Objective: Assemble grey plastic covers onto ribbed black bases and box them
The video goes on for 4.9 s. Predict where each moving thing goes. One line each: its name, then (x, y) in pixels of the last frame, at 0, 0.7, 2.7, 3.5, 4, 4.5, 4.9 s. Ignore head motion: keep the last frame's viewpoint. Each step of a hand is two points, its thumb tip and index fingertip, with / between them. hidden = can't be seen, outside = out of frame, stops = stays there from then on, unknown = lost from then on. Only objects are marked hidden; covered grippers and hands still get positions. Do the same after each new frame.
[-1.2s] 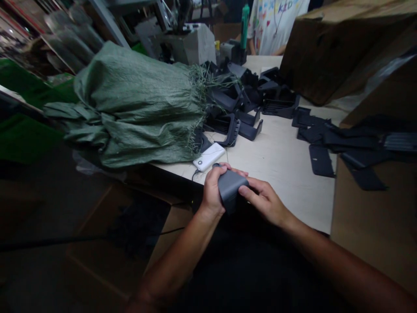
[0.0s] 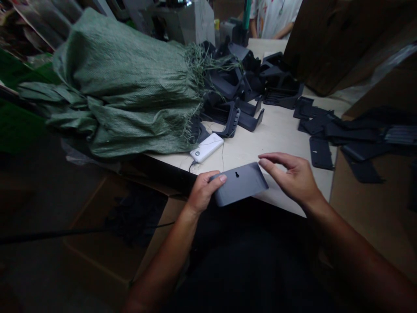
grey plastic cover and base assembly: (239, 183) (229, 190) hidden hidden hidden hidden hidden
green woven sack: (127, 91) (127, 91) (127, 91) (119, 95) (122, 93) (112, 91) (82, 103)
left hand: (226, 176)/(222, 187) (221, 160)/(239, 169) (175, 186)/(187, 178) (119, 123)/(100, 121) (144, 124)/(118, 111) (126, 126)/(105, 117) (157, 153)/(143, 138)
right hand: (261, 162)/(258, 160) (235, 202)/(229, 197) (260, 166)/(261, 168) (259, 167)/(256, 173) (260, 167)/(259, 173) (259, 169)/(259, 173) (255, 170)/(257, 173)

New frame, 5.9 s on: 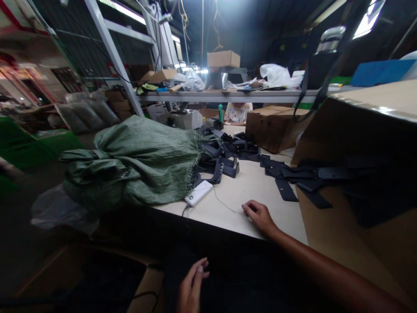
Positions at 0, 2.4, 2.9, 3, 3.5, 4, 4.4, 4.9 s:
black smartphone: hidden hidden (243, 91) (242, 92) (238, 113) (228, 195) (227, 201) (225, 201)
right hand: (243, 205)/(244, 212) (255, 92)/(246, 107) (247, 90)/(241, 93) (246, 89)/(241, 91) (242, 129)/(243, 135) (239, 211)/(236, 218) (241, 216)/(237, 223) (239, 223)/(235, 228)

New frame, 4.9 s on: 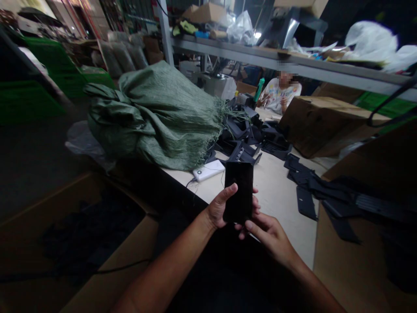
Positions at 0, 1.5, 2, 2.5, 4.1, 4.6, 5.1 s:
black smartphone: (238, 192) (344, 44) (326, 50) (326, 50) (326, 50) (326, 50) hidden
ribbed black plastic base: hidden hidden hidden hidden (264, 138) (282, 135) (305, 155)
right hand: (246, 222)/(239, 224) (341, 50)/(340, 50) (318, 56)/(306, 78) (260, 111)/(262, 110) (262, 139)/(263, 137) (292, 132)/(292, 133) (320, 143)/(321, 139)

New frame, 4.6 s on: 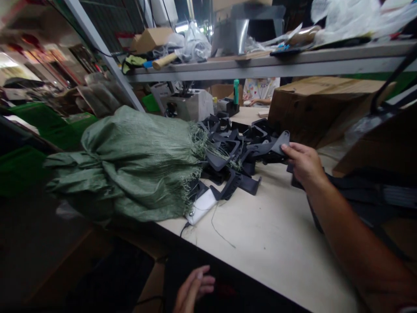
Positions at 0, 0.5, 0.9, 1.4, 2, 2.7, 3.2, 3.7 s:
ribbed black plastic base: (272, 150) (307, 172) (288, 208) (273, 247) (259, 290) outside outside outside
ribbed dark plastic piece: hidden hidden hidden hidden hidden (249, 182) (265, 170) (291, 212)
left hand: (200, 272)/(210, 268) (218, 263)/(224, 257) (237, 266)/(234, 247) (248, 281)/(234, 245) outside/(257, 310) outside outside outside
right hand: (282, 144)/(283, 145) (320, 153)/(321, 151) (294, 187)/(290, 186) (270, 221)/(269, 223) (256, 250)/(248, 255) (243, 183)/(244, 180) (266, 171)/(266, 164) (288, 210)/(289, 201)

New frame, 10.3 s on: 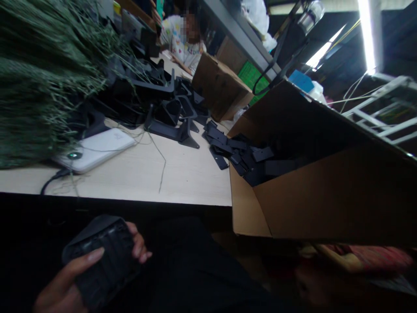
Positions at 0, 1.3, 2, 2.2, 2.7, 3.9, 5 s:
ribbed black plastic base: (104, 261) (123, 264) (122, 260) (122, 257) (149, 250) (161, 249) (144, 229)
large open cardboard box of covers: (313, 170) (322, 166) stops
bunch of flat dark plastic covers: (238, 159) (238, 159) (239, 164) (236, 155) (228, 152) (220, 141) (216, 144)
flat grey plastic cover: hidden hidden hidden hidden hidden (208, 162) (183, 171)
left hand: (103, 248)/(132, 230) (123, 250)/(155, 234) (120, 249)/(149, 235) (120, 251)/(152, 237) (150, 243)/(171, 233) (165, 231)/(173, 230) (85, 216)/(148, 196)

